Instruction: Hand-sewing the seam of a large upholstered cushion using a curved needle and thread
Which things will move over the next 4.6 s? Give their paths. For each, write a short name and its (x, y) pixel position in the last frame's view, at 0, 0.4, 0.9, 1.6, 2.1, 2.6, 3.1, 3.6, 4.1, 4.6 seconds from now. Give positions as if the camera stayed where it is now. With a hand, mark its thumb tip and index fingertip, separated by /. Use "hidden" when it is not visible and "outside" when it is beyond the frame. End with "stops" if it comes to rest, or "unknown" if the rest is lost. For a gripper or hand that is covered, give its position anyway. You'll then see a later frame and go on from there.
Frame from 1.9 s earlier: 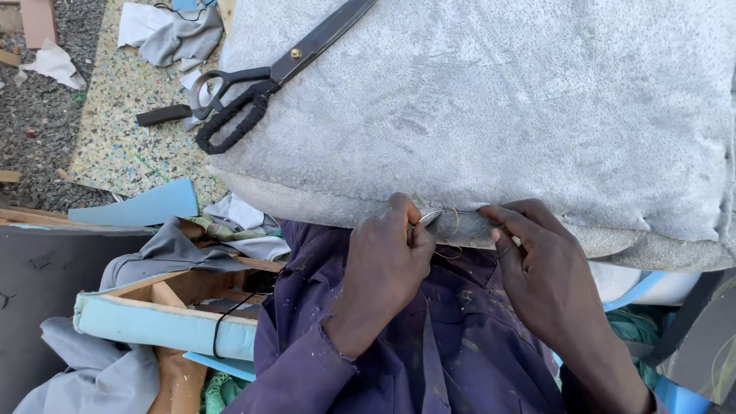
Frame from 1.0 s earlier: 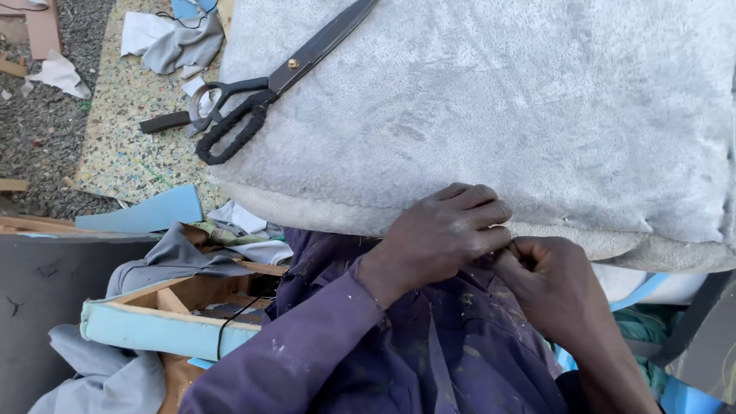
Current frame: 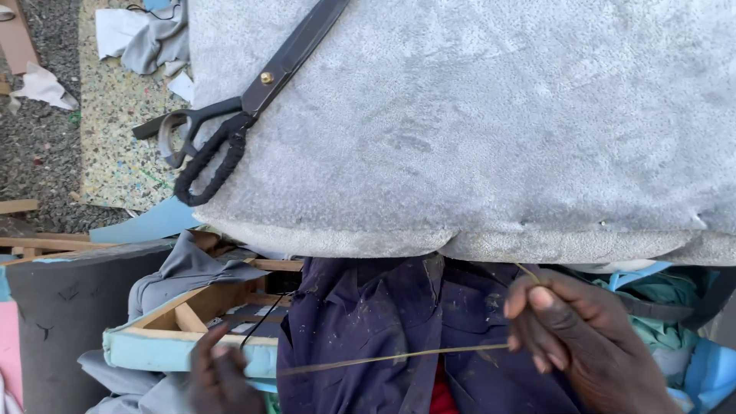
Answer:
curved metal needle: (430, 259) (463, 240) (459, 235) (475, 238) (498, 230) (356, 289) (268, 324) (453, 259) (466, 240) (466, 237)
yellow thread: (403, 355) (471, 299) (480, 273) (472, 248) (466, 231) (405, 282) (358, 322) (482, 318) (485, 279) (478, 296)
left hand: (221, 344)/(228, 327) (435, 256)/(433, 255) (438, 255)/(441, 255) (477, 246)/(469, 244) (464, 239)/(451, 253) (542, 274)/(553, 261) (248, 340)/(262, 331) (425, 275)/(423, 270) (451, 253)/(451, 260) (455, 247)/(463, 253)
right hand: (530, 291)/(501, 310) (516, 298)/(484, 296) (507, 305)/(476, 306) (475, 349)/(465, 319) (488, 217)/(522, 260) (563, 290)/(597, 319) (467, 285)/(430, 267) (528, 309)/(508, 316) (498, 310)/(482, 305) (492, 303)/(477, 308)

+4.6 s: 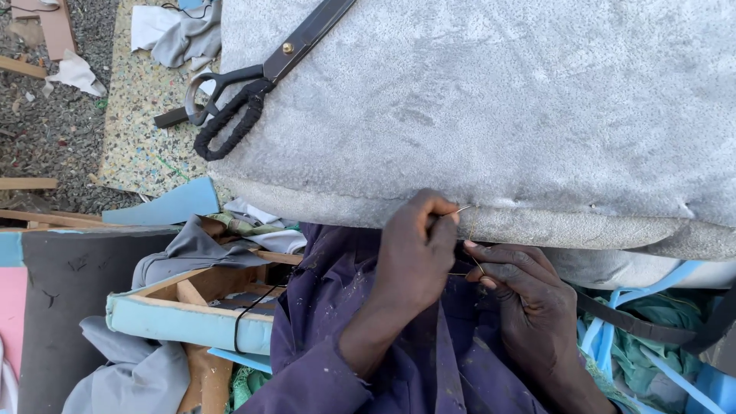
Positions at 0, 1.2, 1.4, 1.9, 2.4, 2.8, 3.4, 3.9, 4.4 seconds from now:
curved metal needle: (462, 208) (498, 207) (483, 202) (475, 203) (467, 205) (459, 207) (471, 200) (479, 202) (480, 200)
yellow thread: (469, 265) hidden hidden (390, 244) (368, 318) (463, 279) (488, 248) (482, 249) hidden
left hand: (451, 218)/(458, 224) (456, 210)/(449, 215) (453, 210)/(458, 212) (532, 255)/(558, 253) (200, 318)/(210, 311) (434, 220)/(433, 214) (451, 215)/(453, 214) (462, 211)/(469, 214) (458, 215)/(438, 221)
right hand: (483, 270)/(468, 276) (511, 201)/(515, 205) (495, 200)/(517, 225) (560, 271)/(572, 310) (481, 253)/(452, 249) (499, 261)/(471, 255) (490, 269)/(463, 267) (486, 269)/(460, 271) (543, 237)/(539, 230)

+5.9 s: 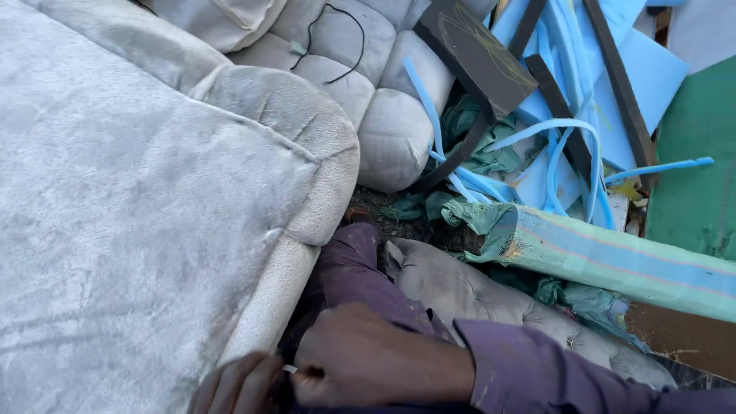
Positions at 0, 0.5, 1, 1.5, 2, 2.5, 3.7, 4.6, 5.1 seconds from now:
curved metal needle: (290, 369) hidden hidden hidden outside outside hidden (233, 381) (274, 344)
right hand: (299, 376)/(323, 374) outside (266, 398)/outside (203, 367)/(209, 389) (245, 395)/outside outside outside outside outside

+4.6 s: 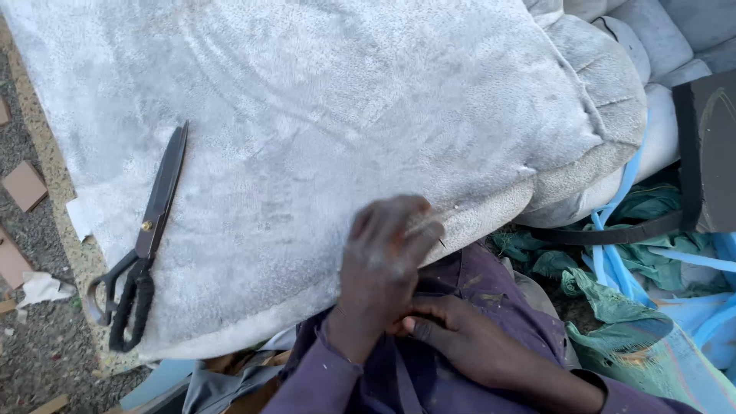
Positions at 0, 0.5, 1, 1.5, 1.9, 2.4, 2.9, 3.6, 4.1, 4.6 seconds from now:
curved metal needle: (440, 241) (466, 242) (428, 257) (390, 272) (358, 284) (366, 254) (373, 254) (378, 252) (403, 233) hidden
yellow thread: hidden hidden hidden (356, 365) (405, 325) (412, 286) (408, 291) hidden hidden hidden
left hand: (423, 231)/(433, 223) (432, 245)/(445, 229) unknown

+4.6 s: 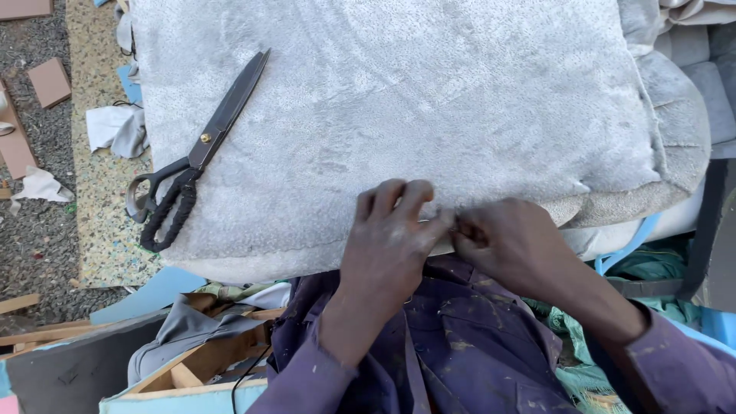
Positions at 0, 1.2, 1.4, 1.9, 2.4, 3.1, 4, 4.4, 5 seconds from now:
curved metal needle: hidden (423, 254) (410, 229) (408, 222) (422, 254) (415, 265) (414, 250) (407, 253) (408, 237)
yellow thread: hidden (429, 299) (433, 300) (429, 297) (430, 286) (422, 249) (455, 231) (451, 255) (473, 302)
left hand: (431, 231)/(444, 216) (395, 266)/(397, 257) (393, 245)/(391, 238) (391, 234)/(390, 227) (402, 254)/(409, 254) (402, 281)/(405, 264) (391, 265)/(393, 256) (385, 269)/(385, 258) (389, 252)/(388, 249)
right hand: (465, 240)/(482, 247) (466, 268)/(452, 281) (467, 277)/(452, 292) (464, 276)/(449, 288) (464, 260)/(444, 267) (437, 255)/(420, 260) (481, 243)/(480, 238) (499, 249)/(495, 255) (558, 293)/(553, 291)

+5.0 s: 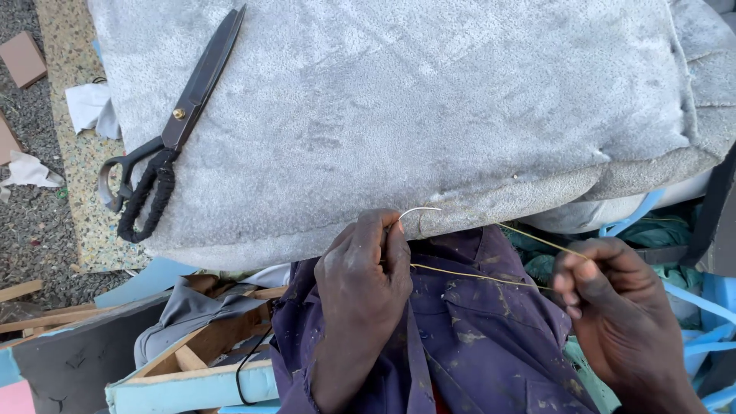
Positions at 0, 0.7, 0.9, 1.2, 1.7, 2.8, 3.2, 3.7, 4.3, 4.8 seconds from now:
curved metal needle: (417, 209) (419, 204) (424, 206) (421, 206) (431, 209) (467, 210) (481, 210) (342, 274) (218, 331) (355, 231)
yellow thread: (489, 277) (492, 322) (499, 327) (495, 320) (487, 295) hidden hidden hidden (333, 318) (423, 285)
left hand: (397, 226)/(396, 223) (398, 224)/(404, 228) (404, 225)/(410, 230) (400, 226)/(408, 236) (423, 219)/(433, 215) (460, 208)/(476, 211) (458, 204)/(466, 217) (520, 242)/(522, 235) (230, 339)/(247, 330) (336, 249)/(341, 241)
right hand: (581, 265)/(575, 263) (582, 344)/(569, 346) (581, 341)/(569, 347) (576, 335)/(565, 344) (569, 328)/(561, 335) (478, 175)/(483, 173) (460, 193)/(483, 212) (569, 242)/(600, 262) (437, 255)/(412, 236) (517, 236)/(497, 229)

